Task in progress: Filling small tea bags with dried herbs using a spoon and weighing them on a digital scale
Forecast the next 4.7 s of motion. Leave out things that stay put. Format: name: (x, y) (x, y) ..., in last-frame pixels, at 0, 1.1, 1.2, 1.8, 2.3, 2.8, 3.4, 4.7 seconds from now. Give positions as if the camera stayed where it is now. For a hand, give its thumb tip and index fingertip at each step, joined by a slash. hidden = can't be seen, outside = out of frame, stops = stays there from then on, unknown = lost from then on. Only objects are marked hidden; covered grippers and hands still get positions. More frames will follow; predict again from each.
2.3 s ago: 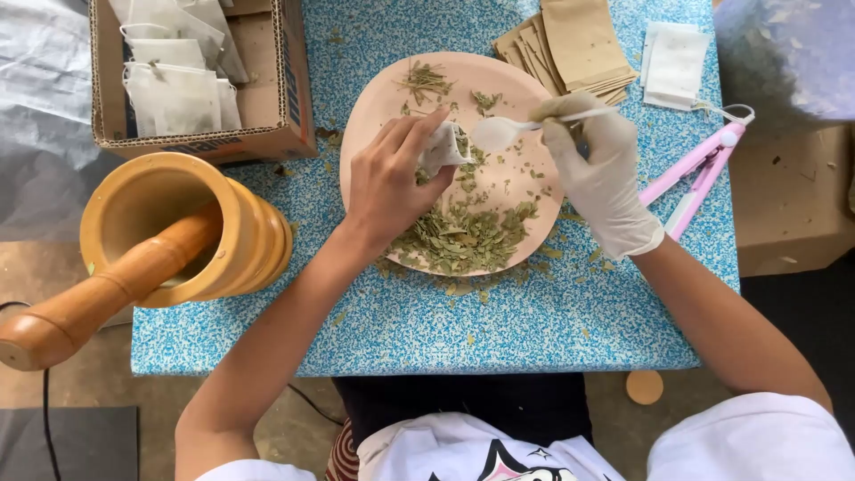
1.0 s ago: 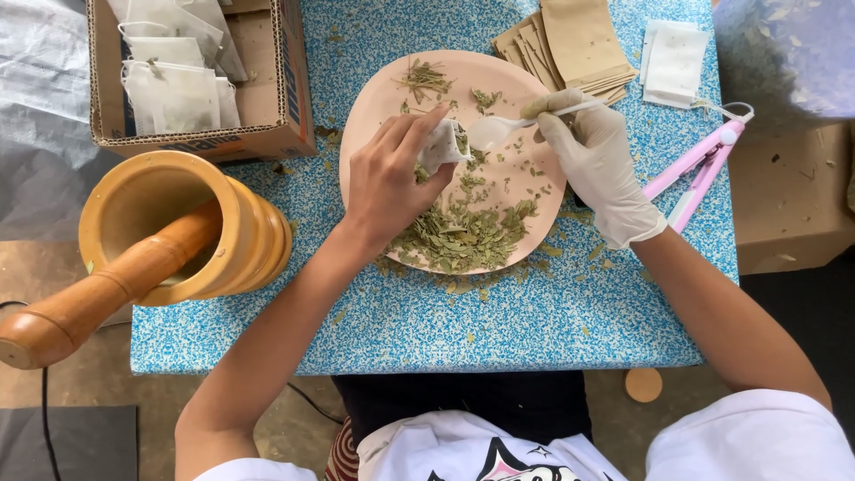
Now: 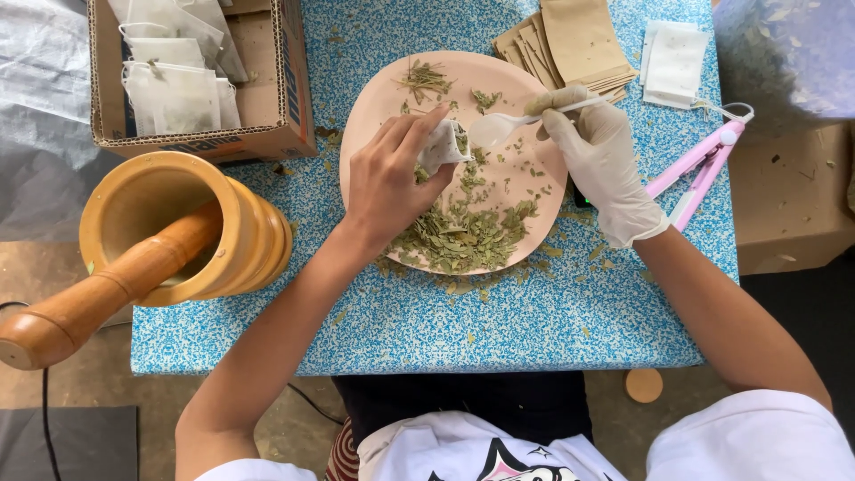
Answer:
white plastic spoon: (529, 119) (525, 159) (552, 146) (491, 180) (512, 160) (535, 135) (525, 155) (473, 202)
white mesh tea bag: (445, 144) (426, 129) (426, 128) (428, 131) (432, 135) (435, 139) (447, 155) (407, 114)
left hand: (447, 160)/(445, 111) (436, 141)/(420, 91) (437, 140)/(423, 92) (438, 143)/(426, 96) (443, 147)/(428, 98) (443, 154)/(435, 107) (455, 169)/(452, 121) (421, 119)/(403, 78)
right hand: (544, 109)/(526, 105) (543, 145)/(524, 149) (572, 133)/(552, 136) (499, 163)/(488, 173) (517, 147)/(506, 151) (553, 108)/(532, 121) (537, 152)/(522, 149) (479, 205)/(462, 201)

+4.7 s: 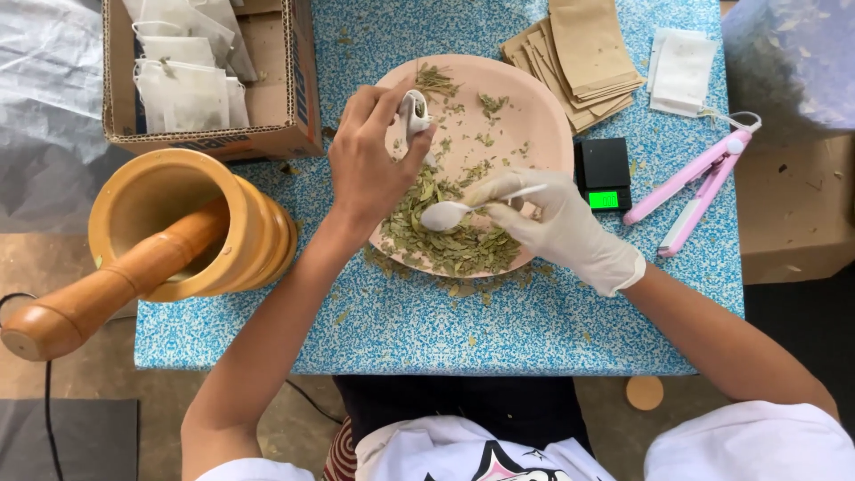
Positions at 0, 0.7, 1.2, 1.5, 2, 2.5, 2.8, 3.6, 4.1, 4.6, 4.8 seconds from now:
white plastic spoon: (478, 206) (438, 135) (498, 159) (551, 129) (562, 127) (553, 133) (553, 134) (537, 167) (544, 170) (579, 169) (571, 169)
white mesh tea bag: (414, 118) (387, 98) (427, 127) (442, 143) (458, 157) (464, 163) (467, 183) (473, 199) (484, 182) (476, 178) (473, 179)
left hand: (429, 123)/(411, 81) (406, 106)/(378, 54) (439, 147)/(432, 86) (453, 162)/(450, 106) (462, 177)/(467, 127) (466, 186)/(473, 136) (472, 164)/(475, 151) (481, 170)/(490, 174) (496, 201)/(494, 143) (479, 201)/(486, 145) (476, 202)/(485, 149)
right hand: (484, 209)/(468, 205) (445, 125)/(433, 133) (504, 136)/(497, 152) (568, 112)/(549, 120) (576, 114)/(556, 118) (561, 122)/(546, 124) (565, 121)/(550, 125) (542, 160)/(521, 163) (550, 158)/(534, 160) (592, 150)/(575, 159) (583, 148)/(563, 163)

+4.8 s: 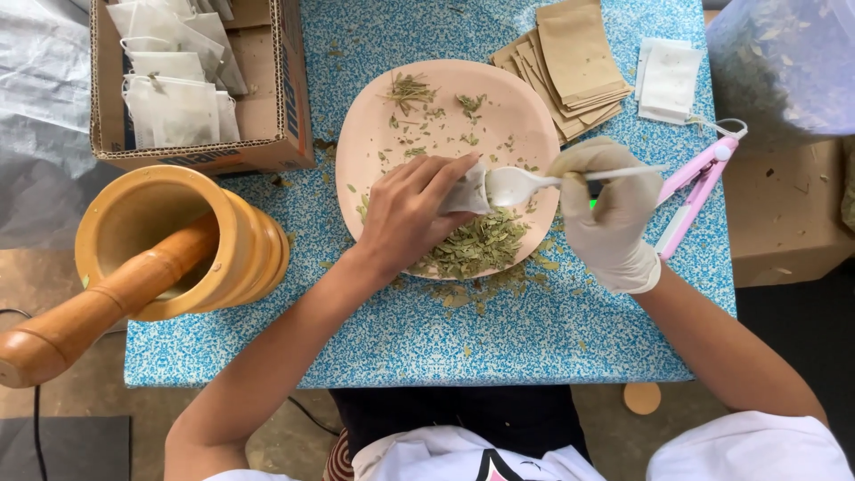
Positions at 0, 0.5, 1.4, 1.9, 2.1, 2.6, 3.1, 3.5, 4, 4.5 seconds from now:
white plastic spoon: (561, 180) (543, 170) (540, 173) (555, 171) (560, 174) (517, 187) (563, 164) (566, 162) (559, 167) (525, 175)
white mesh tea bag: (465, 190) (458, 184) (468, 179) (464, 178) (466, 177) (469, 180) (463, 172) (463, 170) (464, 169) (470, 172)
left hand: (469, 213)/(476, 161) (476, 204)/(474, 145) (468, 208)/(463, 159) (461, 198)/(462, 158) (463, 198)/(463, 156) (467, 197)/(469, 161) (458, 189)/(458, 150) (459, 188)/(457, 146) (461, 188)/(457, 147) (465, 192)/(464, 152)
right hand: (572, 159)/(553, 174) (551, 155)/(538, 159) (549, 163)/(535, 167) (568, 157)/(555, 161) (575, 160)/(560, 162) (502, 183)/(496, 179) (584, 156)/(564, 155) (587, 155)/(570, 152) (577, 162)/(558, 161) (520, 170)/(509, 169)

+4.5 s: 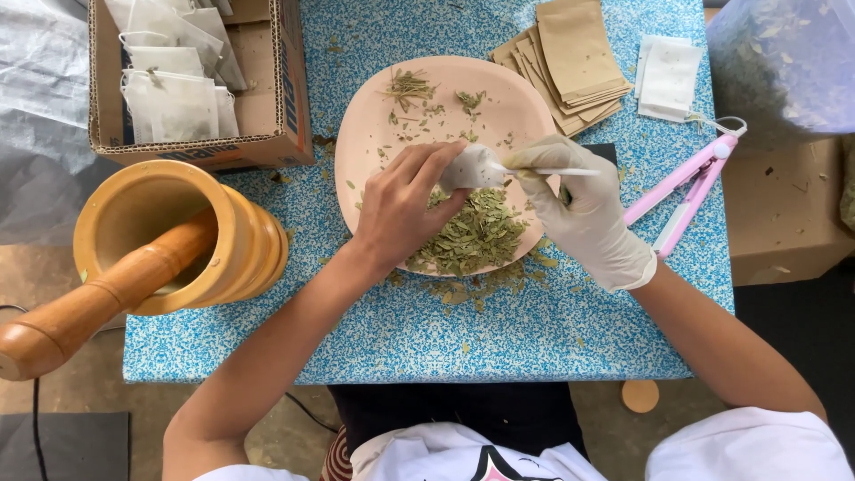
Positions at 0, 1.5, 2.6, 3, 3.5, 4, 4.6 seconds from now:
white plastic spoon: (524, 171) (583, 150) (566, 143) (530, 156) (528, 160) stops
right hand: (519, 166)/(508, 165) (607, 126)/(588, 134) (584, 133)/(565, 136) (536, 153)/(521, 150) stops

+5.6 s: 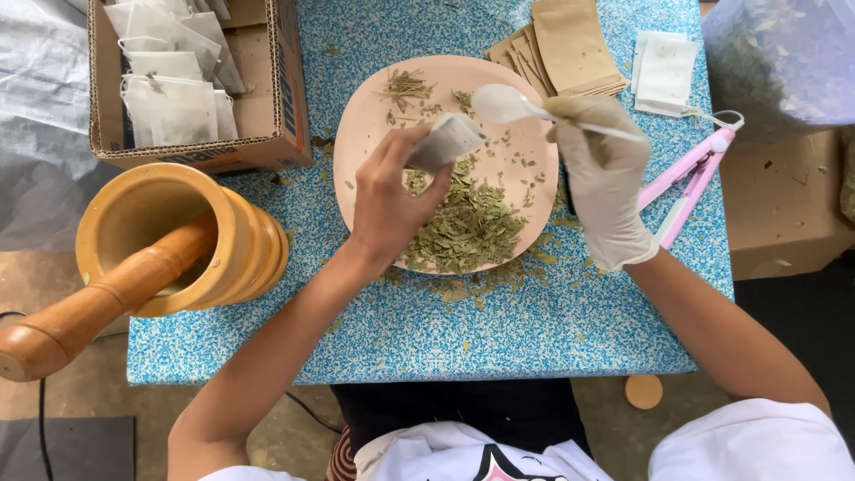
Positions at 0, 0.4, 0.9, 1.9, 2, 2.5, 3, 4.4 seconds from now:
white plastic spoon: (550, 115) (483, 166) stops
white mesh tea bag: (445, 143) (445, 136) (522, 137) (625, 119) (629, 126) (610, 147) (610, 147) (608, 112)
left hand: (446, 169)/(434, 131) (464, 162)/(439, 133) (498, 147)/(506, 141) (613, 116)/(621, 115) (619, 120)/(620, 125) (601, 119)/(596, 111) (559, 146)/(570, 165) (614, 114)/(570, 135)
right hand: (563, 115)/(553, 108) (500, 190)/(499, 125) (541, 131)/(561, 119) (645, 90)/(666, 62) (652, 97)/(674, 71) (646, 124)/(648, 104) (696, 126)/(668, 109) (630, 162)/(631, 216)

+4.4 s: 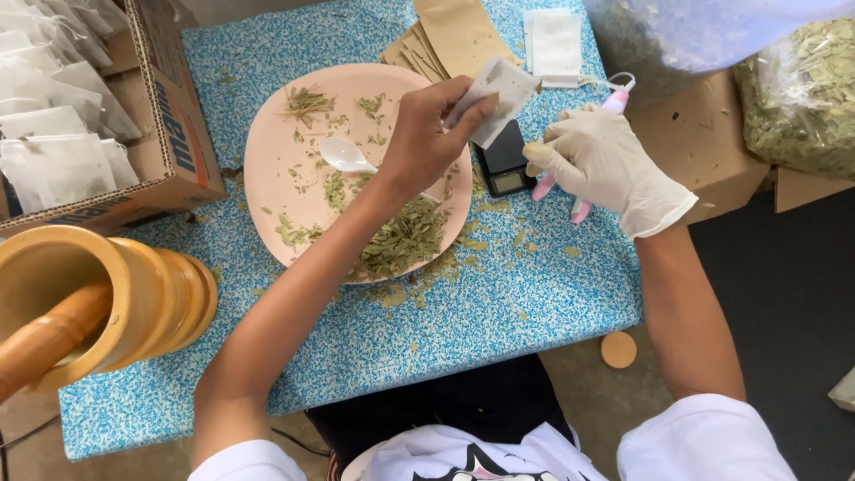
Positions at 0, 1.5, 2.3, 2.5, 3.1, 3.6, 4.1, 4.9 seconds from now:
white mesh tea bag: (493, 102) (515, 113) (513, 119) (514, 118) (515, 135) (513, 139) stops
left hand: (496, 104)/(461, 130) (494, 115)/(489, 113) (486, 121)/(490, 117) (487, 119)/(490, 113) (482, 124)/(484, 120) (477, 123)/(482, 123) (477, 124)/(474, 134) (480, 122)/(481, 123)
right hand: (526, 146)/(544, 197) (553, 101)/(550, 74) (551, 106)/(543, 85) (549, 101)/(545, 84) (549, 104)/(542, 102) (556, 92)/(551, 96) (557, 93)/(552, 98) (531, 124)/(544, 129)

